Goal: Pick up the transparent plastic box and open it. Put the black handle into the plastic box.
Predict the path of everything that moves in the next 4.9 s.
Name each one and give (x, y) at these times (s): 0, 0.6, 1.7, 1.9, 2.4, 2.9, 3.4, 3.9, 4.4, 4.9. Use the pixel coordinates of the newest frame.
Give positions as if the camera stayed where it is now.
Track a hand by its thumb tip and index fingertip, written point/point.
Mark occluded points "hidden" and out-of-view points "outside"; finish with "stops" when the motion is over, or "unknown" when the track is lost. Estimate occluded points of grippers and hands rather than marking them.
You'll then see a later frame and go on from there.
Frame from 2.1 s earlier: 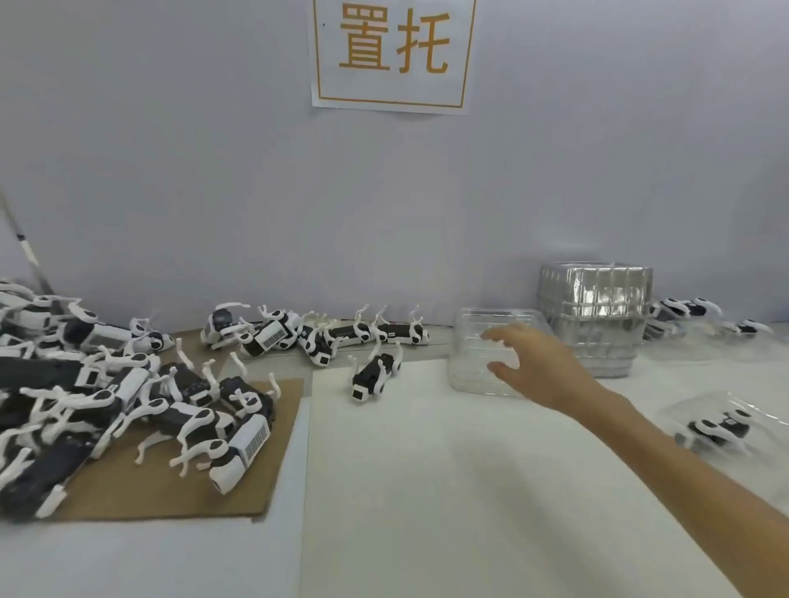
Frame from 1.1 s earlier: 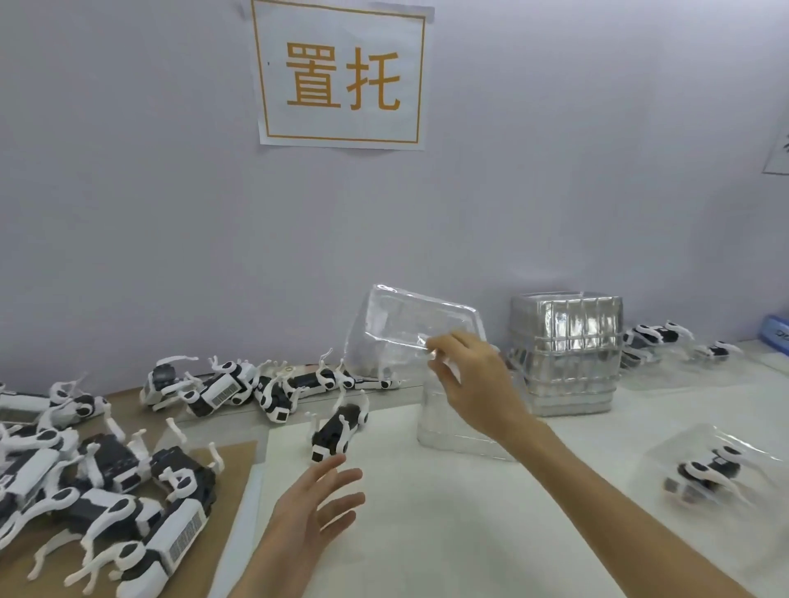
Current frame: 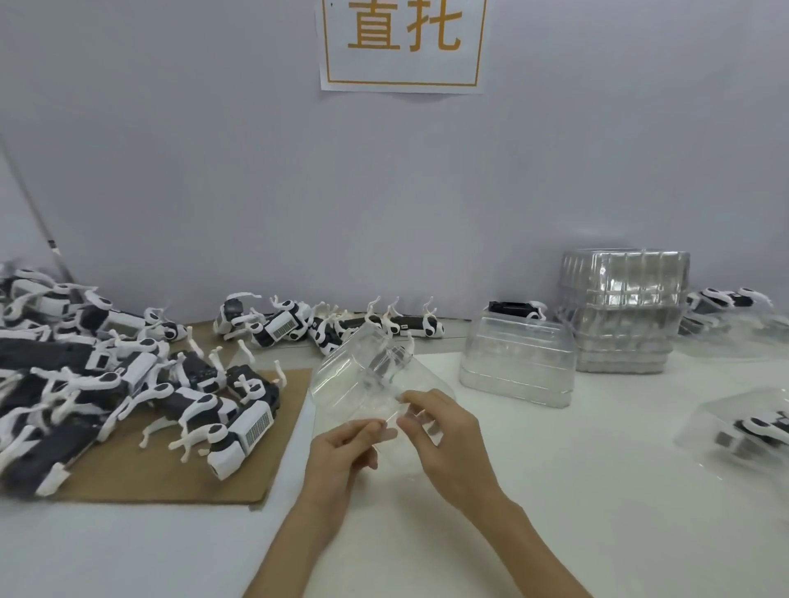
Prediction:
clear plastic box: (374, 380) (382, 376) (345, 390) (340, 388) (359, 387) (379, 408) (404, 504) (385, 483) (384, 473) (390, 486)
clear plastic box: (374, 377) (382, 373) (478, 323) (482, 288) (513, 351) (519, 351) stops
black and white robot dog toy: (390, 360) (390, 360) (390, 360) (390, 360) (390, 360) (390, 360) (390, 360) (390, 360) (381, 368) (422, 371)
left hand: (381, 427)/(390, 424) (392, 427)/(402, 418) (296, 409)/(305, 412) (295, 408)/(303, 413) (315, 407)/(318, 415) (321, 404)/(343, 427) (351, 419)/(364, 408) (326, 439)/(328, 407) (326, 437)/(327, 409) (336, 435)/(335, 406)
right hand: (400, 418)/(394, 399) (394, 418)/(398, 401) (476, 371)/(473, 340) (507, 325)/(496, 298) (529, 337)/(528, 312) (424, 417)/(430, 386) (436, 429)/(426, 439) (421, 386)/(399, 353) (372, 351)/(388, 374) (412, 388)/(425, 358)

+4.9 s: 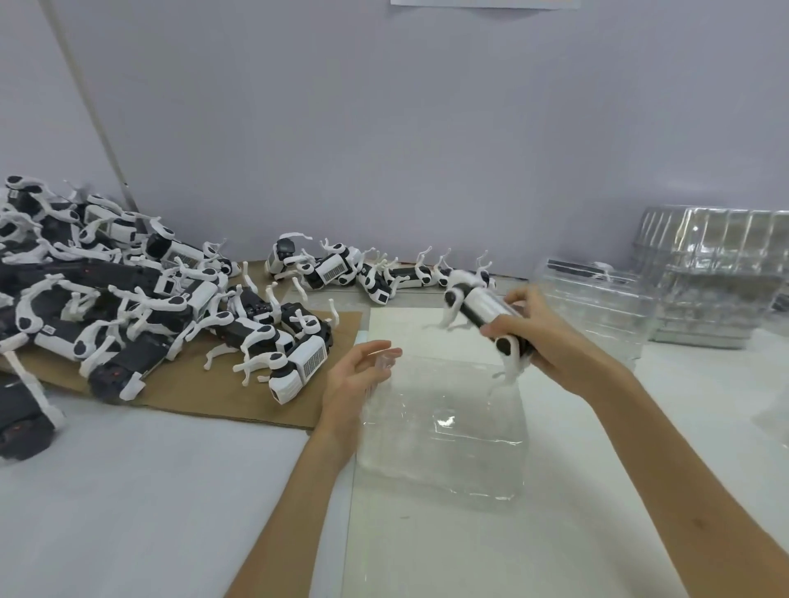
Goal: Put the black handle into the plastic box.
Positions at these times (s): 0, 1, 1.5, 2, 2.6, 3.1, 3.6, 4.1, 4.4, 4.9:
clear plastic box: (444, 428) (466, 423) (469, 423) (484, 431) (509, 380) (496, 372) (492, 369) (500, 367) (493, 403) (608, 409)
black and white robot dog toy: (488, 317) (456, 386) (461, 388) (467, 400) (476, 367) (469, 360) (473, 354) (481, 355) (475, 382) (585, 395)
left hand: (392, 374)/(392, 346) (401, 366)/(412, 365) (415, 372)/(421, 355) (414, 377)/(420, 350) (408, 343)/(394, 309) (438, 379)/(394, 315) (449, 376)/(397, 312) (452, 381)/(395, 318) (383, 353)/(369, 338) (412, 354)/(441, 366)
right hand: (478, 333)/(490, 305) (464, 360)/(458, 366) (470, 364)/(455, 340) (461, 392)/(419, 385) (500, 357)/(498, 335) (495, 361)/(518, 322) (478, 410)/(438, 373) (473, 401)/(444, 389) (461, 400)/(438, 387) (456, 405)/(440, 376)

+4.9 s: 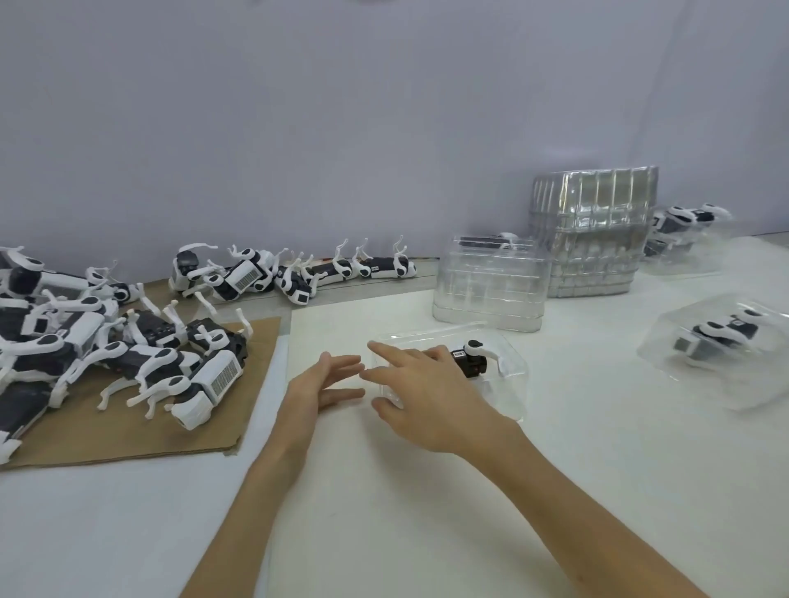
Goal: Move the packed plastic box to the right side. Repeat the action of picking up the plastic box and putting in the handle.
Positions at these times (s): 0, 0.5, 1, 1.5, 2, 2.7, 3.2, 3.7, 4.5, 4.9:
clear plastic box: (456, 374) (619, 375) outside (755, 315) stops
clear plastic box: (492, 277) (492, 277) (492, 277) (492, 277) (482, 295) (420, 283) (399, 295) (422, 316) (424, 327) (399, 322)
black and white robot dog toy: (459, 363) (639, 361) outside outside stops
short stack of clear plastic boxes: (491, 287) (491, 287) (491, 287) (491, 287) (481, 305) (490, 310) stops
left hand: (325, 351)/(358, 357) (335, 361)/(365, 368) (334, 363)/(361, 369) (335, 366)/(361, 373) (335, 371)/(360, 382) (320, 347)/(321, 337) (358, 354)/(327, 320) (420, 395)/(380, 343) (416, 379)/(350, 315) (346, 342)/(336, 325)
right hand: (373, 392)/(357, 367) (533, 383)/(506, 356) (705, 345)/(683, 315) (478, 290)/(466, 263) (502, 279)/(490, 264) (462, 326)/(435, 305) (455, 343)/(421, 323) (433, 340)/(436, 313) (439, 337)/(438, 313) (437, 358)/(423, 332)

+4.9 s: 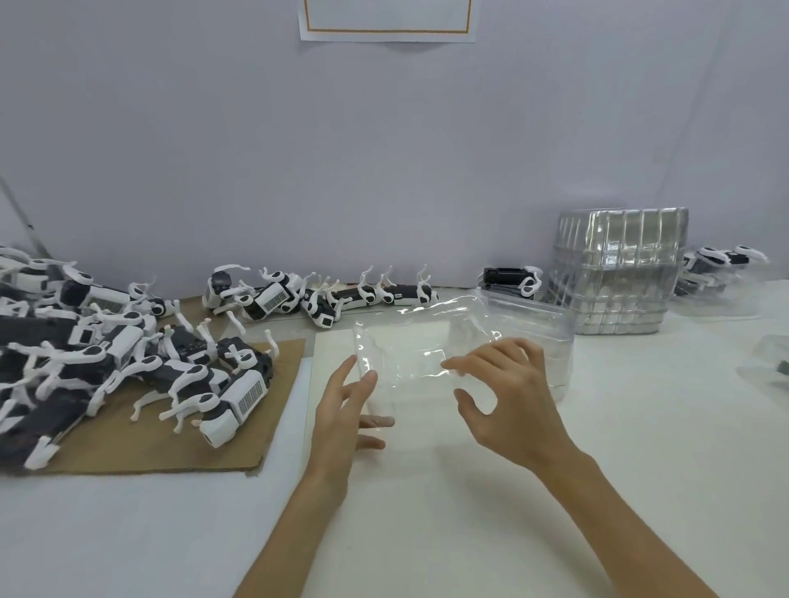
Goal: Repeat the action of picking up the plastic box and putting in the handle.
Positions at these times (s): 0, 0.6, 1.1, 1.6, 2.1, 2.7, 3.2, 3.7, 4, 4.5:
clear plastic box: (425, 354) (421, 408) (421, 408) (421, 408) (460, 420) (463, 424) (466, 426) (445, 414) (436, 374) (423, 373)
black and white robot dog toy: (233, 406) (238, 397) (310, 331) (463, 332) (468, 343) (457, 383) (459, 394) (440, 384) (435, 363) (423, 365)
short stack of clear plastic boxes: (515, 345) (510, 337) (510, 315) stops
left hand: (371, 370)/(360, 352) (252, 419)/(238, 377) (313, 343)/(296, 333) (344, 360)/(343, 338) (411, 404)/(404, 366) (410, 404)/(411, 367) (404, 406)/(425, 388) (388, 400)/(383, 370) (406, 391)/(365, 345) (412, 400)/(355, 353)
right hand: (460, 392)/(447, 365) (496, 363)/(485, 362) (504, 353)/(505, 309) (476, 352)/(494, 309) (475, 359)/(487, 334) (481, 382)/(472, 367) (473, 389)/(462, 376) (487, 354)/(482, 371) (480, 351)/(478, 324) (467, 364)/(480, 321)

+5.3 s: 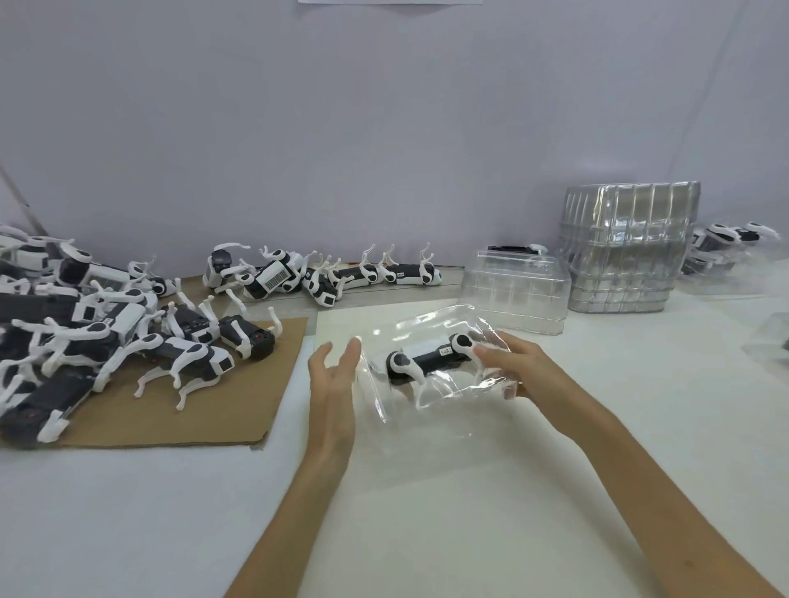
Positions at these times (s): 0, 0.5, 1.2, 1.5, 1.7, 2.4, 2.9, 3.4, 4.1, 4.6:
clear plastic box: (434, 374) (446, 438) (458, 435) (463, 438) (463, 435) (469, 410) (523, 393) (640, 388) (754, 370) (754, 370)
black and white robot dog toy: (429, 360) (437, 408) (453, 407) (452, 409) (456, 405) (462, 390) (514, 371) (622, 369) (756, 357) (756, 357)
left hand: (358, 337)/(344, 336) (407, 384)/(423, 397) (436, 404)/(448, 410) (444, 410)/(449, 410) (438, 409)/(440, 412) (358, 360)/(371, 360) (341, 376)/(356, 368) (334, 381)/(351, 371) (338, 383)/(356, 372) (361, 390)/(379, 387)
right hand: (472, 349)/(462, 341) (455, 372)/(454, 375) (463, 422)/(476, 400) (466, 430)/(489, 411) (481, 421)/(481, 412) (417, 423)/(417, 376) (368, 378)/(396, 317) (498, 359)/(515, 341) (586, 341)/(585, 321) (514, 287)/(514, 270)

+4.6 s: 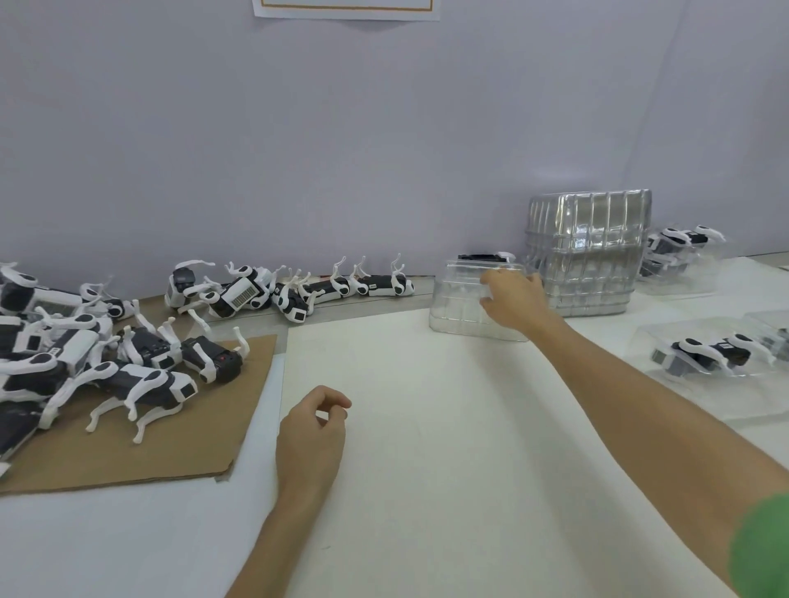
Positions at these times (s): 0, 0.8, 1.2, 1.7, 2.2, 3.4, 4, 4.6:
clear plastic box: (478, 297) (411, 320) (387, 351) (376, 352) (368, 353) (360, 354) (357, 357) (395, 412)
clear plastic box: (478, 295) (411, 318) (386, 349) (375, 350) (370, 350) (487, 282) (483, 295) (483, 295)
left hand: (332, 410)/(351, 406) (353, 390)/(366, 384) (374, 383)/(391, 375) (375, 387)/(386, 388) (382, 385)/(365, 410) (313, 370)/(319, 383) (314, 388)/(314, 395) (282, 359)/(311, 354)
right hand: (484, 296)/(483, 279) (426, 329)/(425, 307) (406, 375)/(407, 353) (386, 385)/(397, 374) (390, 388)/(398, 376) (487, 300)/(491, 251) (417, 321)/(416, 312) (443, 374)/(419, 356)

